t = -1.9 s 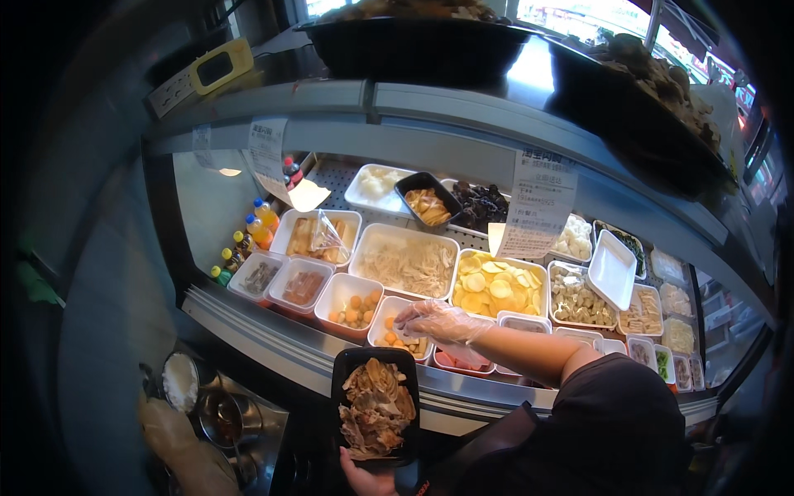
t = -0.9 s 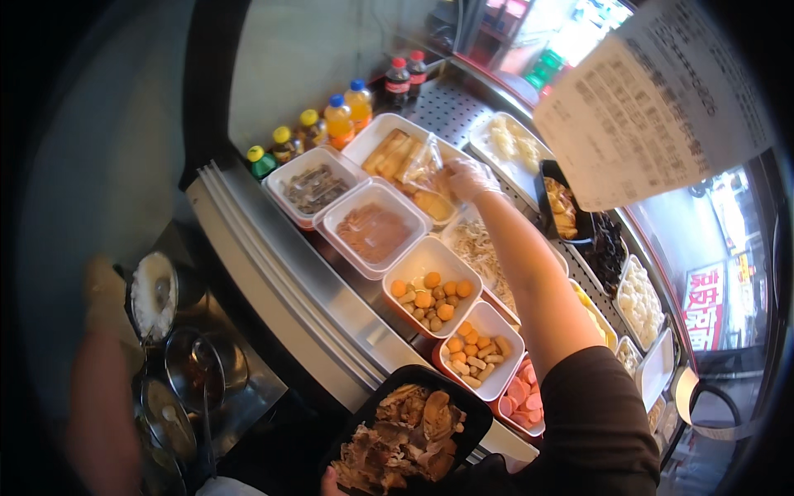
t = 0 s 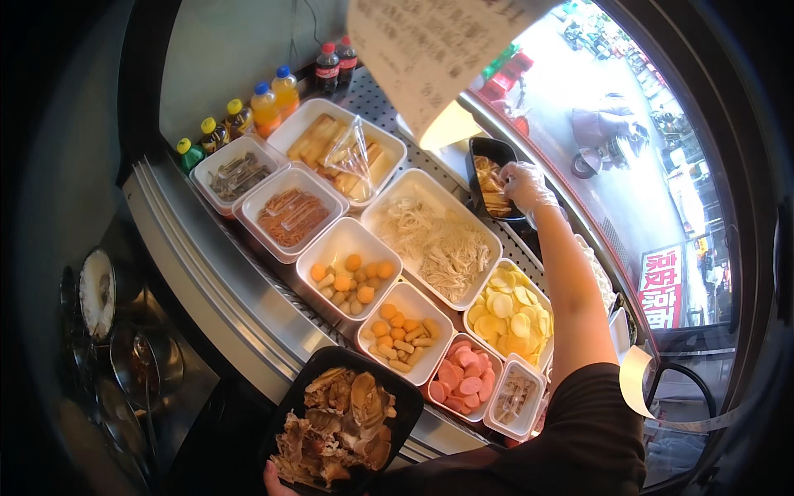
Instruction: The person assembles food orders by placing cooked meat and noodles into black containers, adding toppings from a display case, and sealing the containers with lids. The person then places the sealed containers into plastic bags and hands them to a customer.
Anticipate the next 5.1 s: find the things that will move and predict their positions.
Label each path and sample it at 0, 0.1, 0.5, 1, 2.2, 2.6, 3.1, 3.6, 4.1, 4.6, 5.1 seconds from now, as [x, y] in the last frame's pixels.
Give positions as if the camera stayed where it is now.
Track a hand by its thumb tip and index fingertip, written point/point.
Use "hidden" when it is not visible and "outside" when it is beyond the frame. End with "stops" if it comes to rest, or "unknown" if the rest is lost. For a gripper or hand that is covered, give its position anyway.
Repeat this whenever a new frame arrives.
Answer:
black container of sliced meat: [340, 424] [340, 422] [342, 419] [344, 417] [345, 420] [344, 418] [344, 395] [346, 389] [334, 421] [339, 427] [325, 439]
bunch of tofu skin strips: [494, 188] [495, 188] [495, 189] [491, 185] [544, 172] [551, 248] outside hidden hidden hidden hidden
left hand: [259, 461]/[292, 439] [260, 460]/[294, 436] [263, 458]/[293, 434] [269, 455]/[294, 429] [270, 453]/[296, 427] [278, 452]/[301, 424] [277, 424]/[305, 398] [280, 421]/[301, 393] [266, 462]/[286, 427] [271, 464]/[292, 431] [271, 476]/[291, 445]
right hand: [511, 188]/[504, 173] [515, 201]/[506, 196] [514, 209]/[508, 197] [496, 206]/[497, 192] [577, 161]/[568, 155] [599, 233]/[597, 236] outside unknown

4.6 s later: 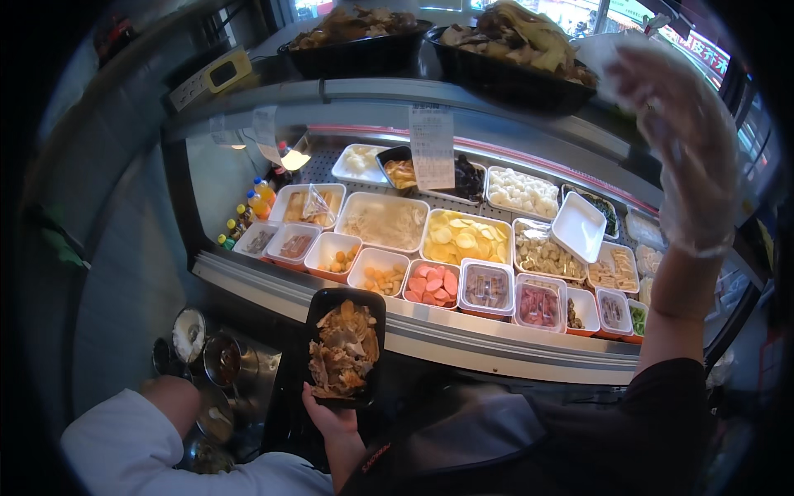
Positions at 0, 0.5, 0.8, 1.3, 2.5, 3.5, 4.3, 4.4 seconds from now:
black container of sliced meat: [345, 346] [345, 366] [385, 359] [374, 363] [385, 392] [360, 381] [326, 432] [325, 430]
handful of white food pieces: hidden hidden hidden hidden [571, 194] outside [490, 33] [490, 33]
left hand: [304, 385]/[317, 361] [307, 398]/[323, 379] [339, 390]/[358, 371] [309, 391]/[332, 381] [321, 422]/[345, 416] [313, 424]/[329, 398] [295, 473]/[306, 448] [293, 473]/[306, 449]
right hand: [640, 118]/[623, 67] [587, 241]/[583, 236] [548, 224]/[545, 211] [566, 180]/[563, 169] [555, 185]/[556, 185] outside [417, 295]/[405, 290] [437, 290]/[430, 285]

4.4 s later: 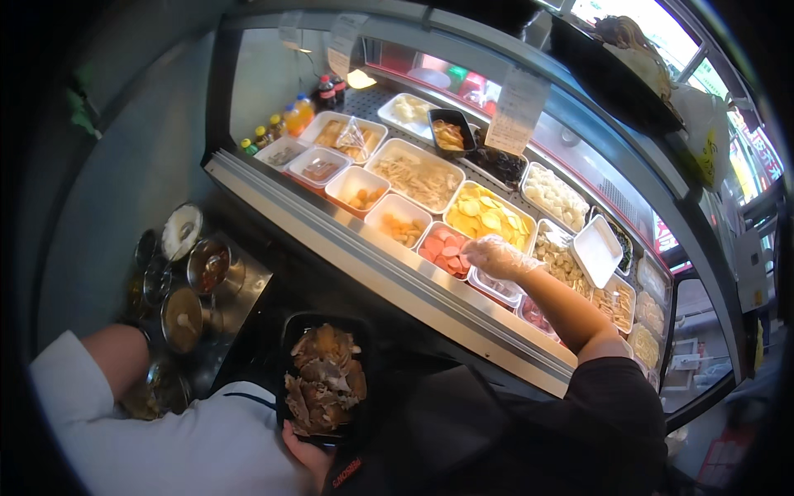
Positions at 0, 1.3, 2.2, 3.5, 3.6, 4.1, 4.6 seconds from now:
black container of sliced meat: [324, 377] [329, 345] [338, 314] [334, 307] [332, 304] [331, 312] [353, 307]
black container of meat with toppings: [620, 72] [620, 72] [620, 72] [620, 72] [620, 72] [600, 51] [561, 22]
handful of potato slices: hidden [493, 218] [691, 150] outside stops
left hand: [282, 422]/[296, 395] [282, 383]/[298, 358] [289, 351]/[307, 322] [277, 342]/[299, 311] [275, 345]/[296, 314] [276, 352]/[298, 320] [288, 349]/[311, 314]
right hand: [474, 257]/[467, 250] [492, 229]/[491, 225] [683, 169]/[686, 145] [685, 184]/[693, 167] [700, 142]/[702, 130] [656, 86]/[656, 87] [616, 52]/[617, 48]

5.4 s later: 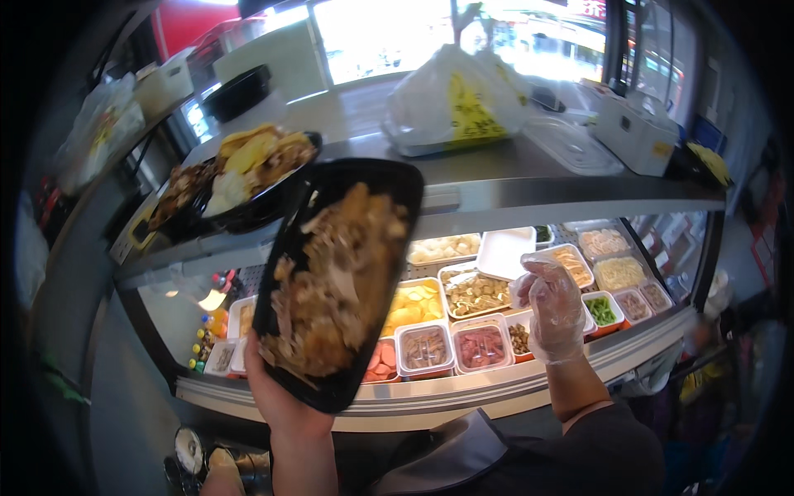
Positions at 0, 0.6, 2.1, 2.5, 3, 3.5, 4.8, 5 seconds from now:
black container of sliced meat: [337, 283] [390, 141] [378, 154] [378, 154] [378, 154] [378, 150] [380, 154] [366, 165]
paper order receipt: hidden hidden [503, 253] [360, 265] hidden hidden hidden hidden
left hand: [254, 331]/[284, 298] [334, 130]/[357, 135] [513, 235]/[515, 208] [353, 251]/[358, 251] [346, 234]/[342, 237] [311, 176]/[325, 189] [308, 183]/[316, 187] [290, 195]/[299, 198]
right hand: [536, 292]/[532, 267] [637, 302]/[639, 286] [560, 278]/[569, 242] [546, 310]/[550, 287] [554, 320]/[561, 302] [573, 325]/[581, 309] [725, 169]/[722, 176] [731, 184]/[724, 181]

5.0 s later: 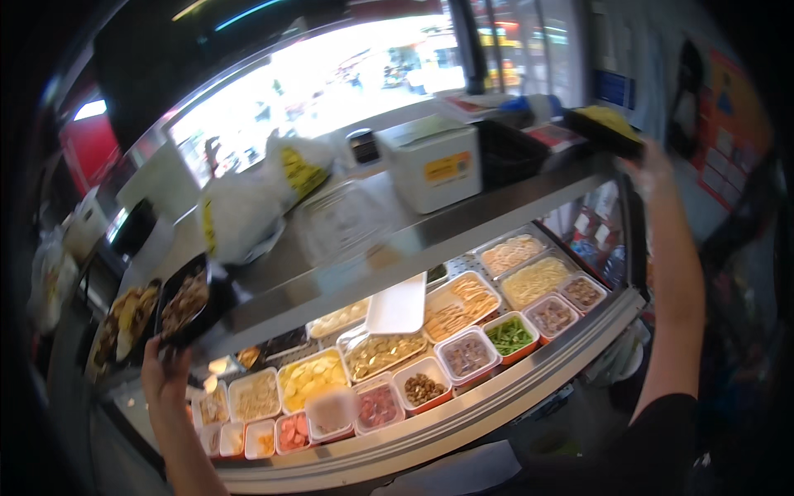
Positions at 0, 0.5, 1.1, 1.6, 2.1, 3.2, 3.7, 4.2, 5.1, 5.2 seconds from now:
black container of sliced meat: [189, 304] [241, 335] [579, 394] [681, 348] [737, 395] hidden hidden hidden hidden hidden
black container of noodles and meat: [603, 130] [718, 311] hidden hidden hidden hidden hidden hidden hidden hidden
left hand: [159, 333]/[168, 331] [190, 385]/[198, 364] [520, 384]/[530, 363] [652, 334]/[652, 332] [729, 366]/[731, 363] unknown
right hand: [644, 135]/[634, 135] [746, 357]/[740, 344] unknown

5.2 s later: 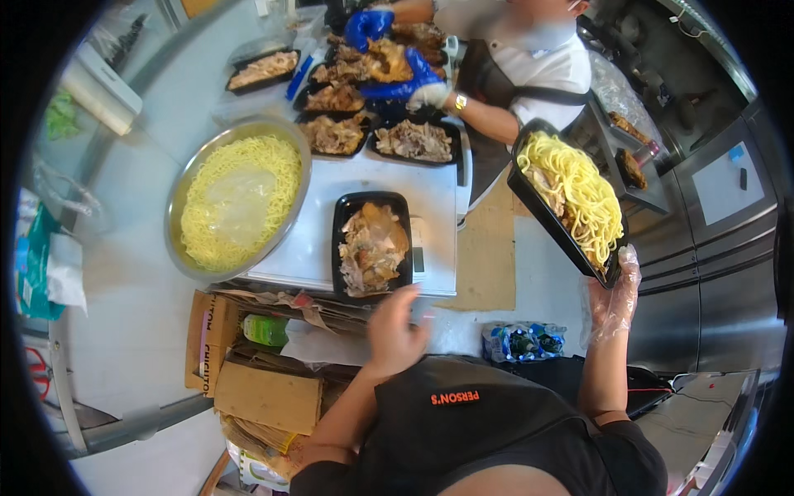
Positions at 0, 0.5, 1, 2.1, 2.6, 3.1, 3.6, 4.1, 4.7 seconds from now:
black container of noodles and meat: [569, 202] [523, 162] [473, 208] [386, 408] [428, 422] [401, 402] [397, 405] [401, 423] [409, 418]
handful of yellow noodles: hidden hidden hidden hidden hidden [212, 232] [182, 156] [172, 60] [212, 90]
clear plastic film: [238, 202] [238, 202] [238, 202] [238, 202] [233, 199] [199, 237] hidden hidden hidden
left hand: [427, 310]/[414, 287] [451, 266]/[423, 253] [400, 282]/[418, 251] [430, 457]/[400, 439] [478, 456]/[443, 443] [449, 448]/[415, 434] [446, 449]/[412, 435] [451, 456]/[417, 444] [456, 451]/[425, 441]
right hand: [624, 250]/[615, 235] [581, 163]/[562, 156] [517, 168]/[513, 163] [286, 150]/[267, 148] [241, 214]/[214, 212] [206, 236]/[183, 237] [150, 125]/[132, 120] unknown

